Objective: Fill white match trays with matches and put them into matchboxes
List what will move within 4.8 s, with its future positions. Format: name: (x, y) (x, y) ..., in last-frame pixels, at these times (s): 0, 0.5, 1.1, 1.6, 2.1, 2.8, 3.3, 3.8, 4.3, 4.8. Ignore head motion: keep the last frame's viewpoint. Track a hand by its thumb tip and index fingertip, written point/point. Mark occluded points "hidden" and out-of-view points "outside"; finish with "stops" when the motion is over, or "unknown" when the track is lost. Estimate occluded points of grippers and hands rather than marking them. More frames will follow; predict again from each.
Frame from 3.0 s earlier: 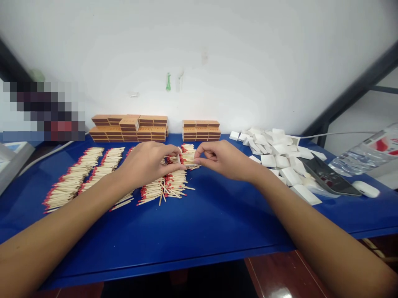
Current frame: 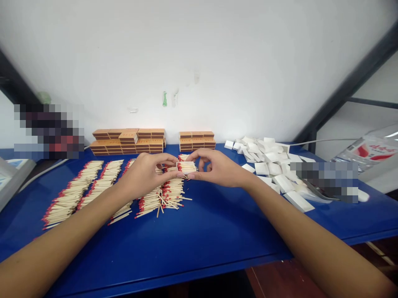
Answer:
white match tray: (187, 167) (187, 165) (186, 164) (186, 163) (188, 158) (188, 153) stops
orange matchbox sleeve: (128, 135) (127, 134) (127, 135) (126, 133) (140, 134) (170, 149) (170, 146) (168, 145) (170, 147) (171, 150)
left hand: (185, 174)/(179, 167) (140, 135)/(133, 130) (135, 138)/(121, 137) (134, 137)/(119, 133) (146, 140)/(134, 134) (174, 158)/(166, 146) (172, 153)/(166, 140) (173, 156)/(161, 144) (172, 154)/(170, 141) (171, 157)/(168, 146)
right hand: (189, 178)/(187, 163) (190, 175)/(190, 163) (189, 174)/(190, 162) (189, 172)/(190, 161) (189, 166)/(193, 156) (187, 162)/(194, 153) (187, 159)/(194, 149) (188, 157)/(195, 147) (188, 158)/(194, 146) (192, 159)/(193, 146)

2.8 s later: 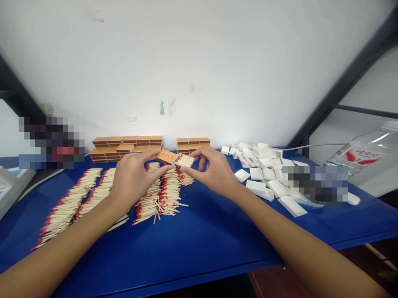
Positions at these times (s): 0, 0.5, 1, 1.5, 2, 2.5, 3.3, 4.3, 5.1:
orange matchbox sleeve: (167, 156) (167, 154) (165, 153) (167, 155) (168, 158) (169, 161) (174, 164) (206, 159) (206, 157)
left hand: (171, 165)/(163, 154) (169, 161)/(163, 148) (170, 163)/(159, 152) (169, 162)/(167, 149) (169, 164)/(166, 153) (170, 169)/(167, 159) (175, 169)/(169, 164) (168, 163)/(166, 157) (166, 164)/(165, 160)
right hand: (183, 169)/(190, 160) (183, 166)/(190, 156) (184, 164)/(191, 154) (184, 165)/(190, 153) (188, 166)/(189, 153) (187, 165)/(188, 153) (176, 173)/(172, 155) (211, 162)/(212, 163) (202, 160)/(212, 161)

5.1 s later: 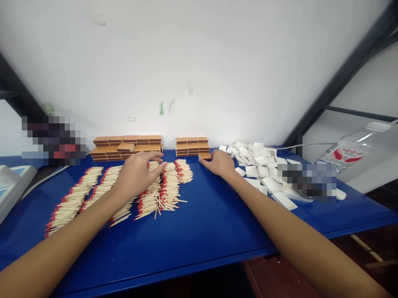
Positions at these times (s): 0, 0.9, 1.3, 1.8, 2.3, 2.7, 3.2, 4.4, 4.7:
white match tray: hidden (233, 140) (177, 172) (172, 164) (172, 165) (173, 165) (178, 171) (175, 167) (176, 167)
small bunch of red-tipped matches: hidden hidden hidden hidden hidden (190, 178) (183, 169) hidden hidden
left hand: (166, 163)/(166, 158) (166, 163)/(165, 154) (176, 179)/(173, 167) (169, 170)/(163, 163) (170, 171)/(165, 163) (170, 172)/(165, 164) (174, 178)/(171, 168) (172, 174)/(167, 165) (172, 175)/(167, 166)
right hand: (201, 159)/(211, 160) (232, 144)/(233, 146) (185, 177)/(185, 181) (192, 178)/(191, 177) (196, 182)/(196, 183) (194, 178)/(197, 179) (189, 169)/(192, 172) (191, 187)/(193, 186) (192, 188)/(194, 189)

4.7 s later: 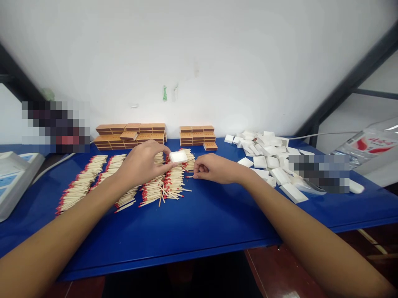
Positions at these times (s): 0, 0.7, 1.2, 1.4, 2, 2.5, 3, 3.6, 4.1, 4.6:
white match tray: (178, 156) (182, 164) (178, 155) (177, 156) (182, 164) (180, 158) (176, 154) stops
small bunch of red-tipped matches: (190, 177) (184, 167) hidden hidden hidden hidden hidden hidden hidden hidden
small bunch of red-tipped matches: hidden hidden (190, 171) (190, 171) (183, 164) hidden hidden hidden hidden hidden
left hand: (175, 164)/(170, 155) (181, 172)/(179, 159) (175, 162)/(170, 153) (174, 163)/(170, 154) (180, 170)/(177, 158) (176, 165)/(173, 155) (174, 161)/(169, 152) stops
right hand: (195, 177)/(197, 178) (189, 167)/(191, 168) (195, 168)/(198, 170) (197, 172)/(199, 174) (192, 163)/(194, 165) (193, 161)/(195, 164) (197, 170)/(199, 171) (196, 172)/(197, 173) (201, 172)/(202, 173) (199, 176)/(199, 177)

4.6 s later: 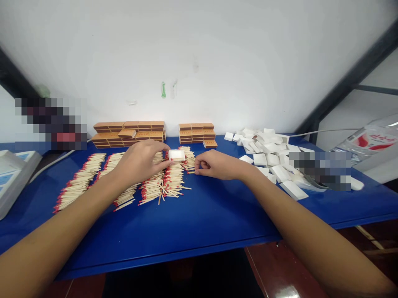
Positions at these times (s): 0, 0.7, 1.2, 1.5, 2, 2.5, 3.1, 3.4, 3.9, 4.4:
white match tray: (177, 155) (182, 160) (183, 163) (178, 155) (179, 156) (184, 163) (183, 162) (177, 154) (178, 156) (185, 163)
small bunch of red-tipped matches: (192, 172) (186, 160) (183, 163) hidden hidden hidden hidden hidden hidden hidden
small bunch of red-tipped matches: hidden hidden hidden hidden (193, 170) (186, 161) hidden hidden hidden hidden
small bunch of red-tipped matches: hidden hidden hidden hidden hidden hidden hidden hidden (192, 169) (185, 160)
left hand: (174, 161)/(169, 151) (177, 167)/(175, 156) (180, 168)/(177, 157) (175, 161)/(170, 152) (174, 162)/(170, 152) (180, 169)/(177, 157) (180, 168)/(176, 155) (174, 160)/(169, 150) (173, 161)/(169, 151) (181, 170)/(178, 157)
right hand: (199, 174)/(199, 175) (192, 161)/(195, 163) (191, 161)/(192, 164) (199, 167)/(199, 170) (200, 170)/(201, 171) (193, 160)/(197, 162) (193, 160)/(195, 162) (197, 167)/(196, 169) (197, 170)/(202, 171) (190, 161)/(194, 163)

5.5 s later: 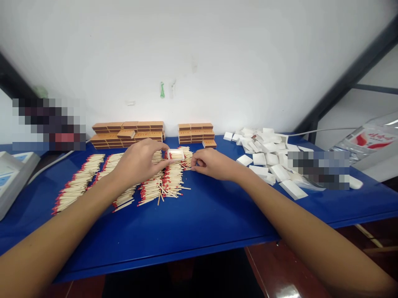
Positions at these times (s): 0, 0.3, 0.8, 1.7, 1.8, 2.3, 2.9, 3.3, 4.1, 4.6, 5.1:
white match tray: (176, 155) (176, 155) (176, 155) (184, 162) (184, 162) (174, 153) (177, 155) stops
small bunch of red-tipped matches: hidden (190, 171) (189, 173) (185, 159) hidden hidden hidden hidden hidden hidden hidden
left hand: (174, 160)/(169, 151) (173, 160)/(168, 151) (173, 160)/(168, 151) (181, 168)/(176, 156) (182, 169)/(177, 157) (173, 158)/(168, 150) (173, 161)/(169, 150) stops
right hand: (194, 168)/(197, 171) (197, 168)/(198, 170) (196, 172)/(198, 175) (191, 157)/(193, 159) (191, 158)/(193, 160) (196, 165)/(198, 166) (196, 167)/(195, 168) (194, 172)/(194, 172) (201, 171)/(202, 173) (199, 173)/(200, 174) (196, 168)/(199, 169)

